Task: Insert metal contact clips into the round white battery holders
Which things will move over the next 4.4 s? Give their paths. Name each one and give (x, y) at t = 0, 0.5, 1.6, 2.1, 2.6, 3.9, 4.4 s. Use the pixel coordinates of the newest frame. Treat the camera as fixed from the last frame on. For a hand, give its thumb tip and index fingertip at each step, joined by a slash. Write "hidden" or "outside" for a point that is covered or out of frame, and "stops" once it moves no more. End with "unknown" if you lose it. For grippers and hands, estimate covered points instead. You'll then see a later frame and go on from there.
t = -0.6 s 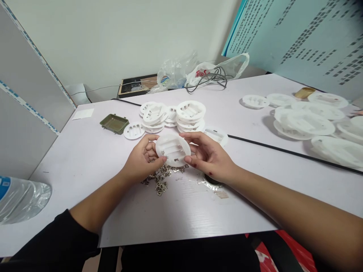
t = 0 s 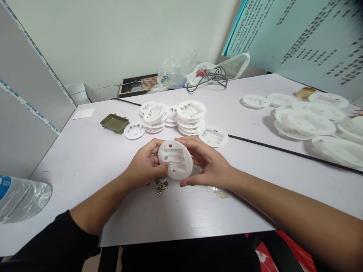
round white battery holder: (175, 159) (183, 159) (182, 156) (180, 153) (184, 146) (186, 149) (187, 149)
left hand: (172, 167)/(170, 149) (169, 161)/(173, 163) (179, 172)/(172, 168) (172, 160)/(171, 157) (169, 155)/(174, 140) (165, 158)/(163, 162) (160, 153)/(162, 157)
right hand: (181, 188)/(173, 142) (180, 181)/(181, 143) (177, 167)/(190, 160) (178, 160)/(184, 157) (186, 151)/(190, 150) (190, 158)/(185, 144) (192, 158)/(187, 142)

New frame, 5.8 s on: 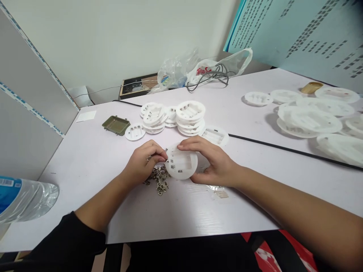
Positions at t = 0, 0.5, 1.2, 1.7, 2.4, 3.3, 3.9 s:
left hand: (159, 155)/(166, 160) (164, 154)/(167, 157) (170, 160)/(170, 157) (170, 160)/(171, 160) (174, 161)/(168, 152) (168, 168)/(174, 163) (174, 175)/(169, 170)
right hand: (185, 171)/(176, 151) (185, 171)/(176, 157) (184, 173)/(174, 157) (184, 176)/(175, 161) (186, 176)/(178, 160) (186, 172)/(185, 153) (179, 168)/(191, 164)

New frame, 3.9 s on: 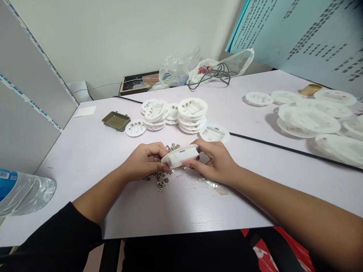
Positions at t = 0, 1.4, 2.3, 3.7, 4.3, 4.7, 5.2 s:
round white battery holder: (180, 156) (192, 155) (189, 145) (186, 143) (190, 139) stops
left hand: (175, 171)/(170, 165) (169, 151)/(175, 148) (169, 159)/(170, 163) (174, 164)/(175, 166) (170, 159)/(172, 160) (179, 170)/(176, 167) (172, 164)/(173, 166)
right hand: (180, 164)/(192, 160) (185, 145)/(183, 138) (191, 133)/(203, 137) (193, 135)/(194, 132) (197, 131)/(199, 130) stops

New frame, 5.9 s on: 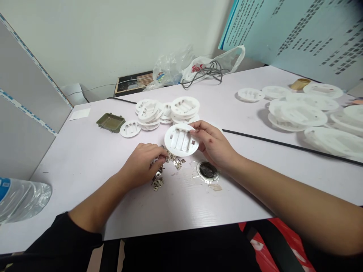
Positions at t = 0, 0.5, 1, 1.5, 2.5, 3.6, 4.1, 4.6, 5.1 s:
round white battery holder: (182, 140) (182, 140) (175, 143) (171, 142) (169, 146) (171, 150) (172, 158) (171, 162) (178, 149)
small metal contact clip: hidden hidden (163, 149) (163, 150) (161, 150) (166, 159) (169, 166) (170, 167) (169, 155)
left hand: (161, 158)/(167, 160) (159, 154)/(165, 157) (163, 151)/(161, 147) (164, 151)/(158, 151) (163, 151)/(157, 150) (168, 157)/(159, 146) (170, 166)/(164, 154) (170, 164)/(168, 159) (165, 162)/(166, 157)
right hand: (188, 132)/(188, 130) (188, 132)/(188, 131) (180, 143)/(177, 131) (177, 150)/(177, 131) (175, 156)/(174, 135) (177, 166)/(170, 134) (178, 189)/(164, 140) (175, 189)/(162, 147) (176, 177)/(171, 132)

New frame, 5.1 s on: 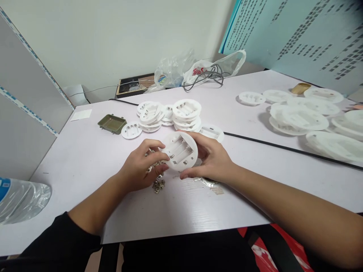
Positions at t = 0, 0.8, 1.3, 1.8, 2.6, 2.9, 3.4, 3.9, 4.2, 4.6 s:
round white battery holder: (180, 151) (182, 159) (180, 160) (179, 154) (185, 135) (184, 132) (183, 134) (173, 155) stops
left hand: (167, 164)/(168, 159) (164, 163)/(175, 166) (174, 171)/(171, 170) (169, 161)/(168, 158) (163, 150)/(164, 143) (173, 164)/(179, 165) (171, 161)/(174, 166) (154, 143)/(154, 150) (158, 147)/(161, 149) (154, 149)/(164, 147)
right hand: (178, 180)/(173, 134) (175, 177)/(172, 145) (174, 168)/(192, 162) (174, 163)/(193, 160) (184, 147)/(188, 132) (187, 144)/(188, 128) (186, 145)/(186, 130) (180, 162)/(173, 149) (179, 164)/(172, 152) (179, 165)/(172, 152)

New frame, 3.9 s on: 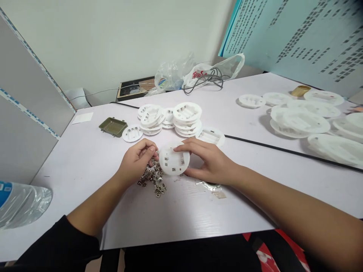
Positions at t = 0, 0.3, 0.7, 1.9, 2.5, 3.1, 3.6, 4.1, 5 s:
round white battery holder: (174, 159) (173, 160) (174, 160) (173, 167) (177, 166) (173, 171) (174, 178) (174, 180) (175, 165)
small metal contact clip: (157, 150) (159, 152) (161, 150) (167, 158) (162, 158) (163, 163) hidden hidden hidden
left hand: (155, 147)/(155, 153) (159, 151)/(162, 153) (155, 153)/(165, 150) (167, 159)/(160, 158) (164, 158)/(161, 154) (166, 169)/(158, 162) (165, 175)/(157, 173) (163, 174)/(152, 172) (161, 165)/(167, 167)
right hand: (181, 166)/(174, 152) (180, 168)/(173, 156) (180, 168)/(173, 156) (179, 176)/(171, 163) (183, 171)/(178, 151) (181, 179)/(170, 165) (186, 183)/(166, 171) (185, 183)/(164, 169) (182, 172)/(175, 148)

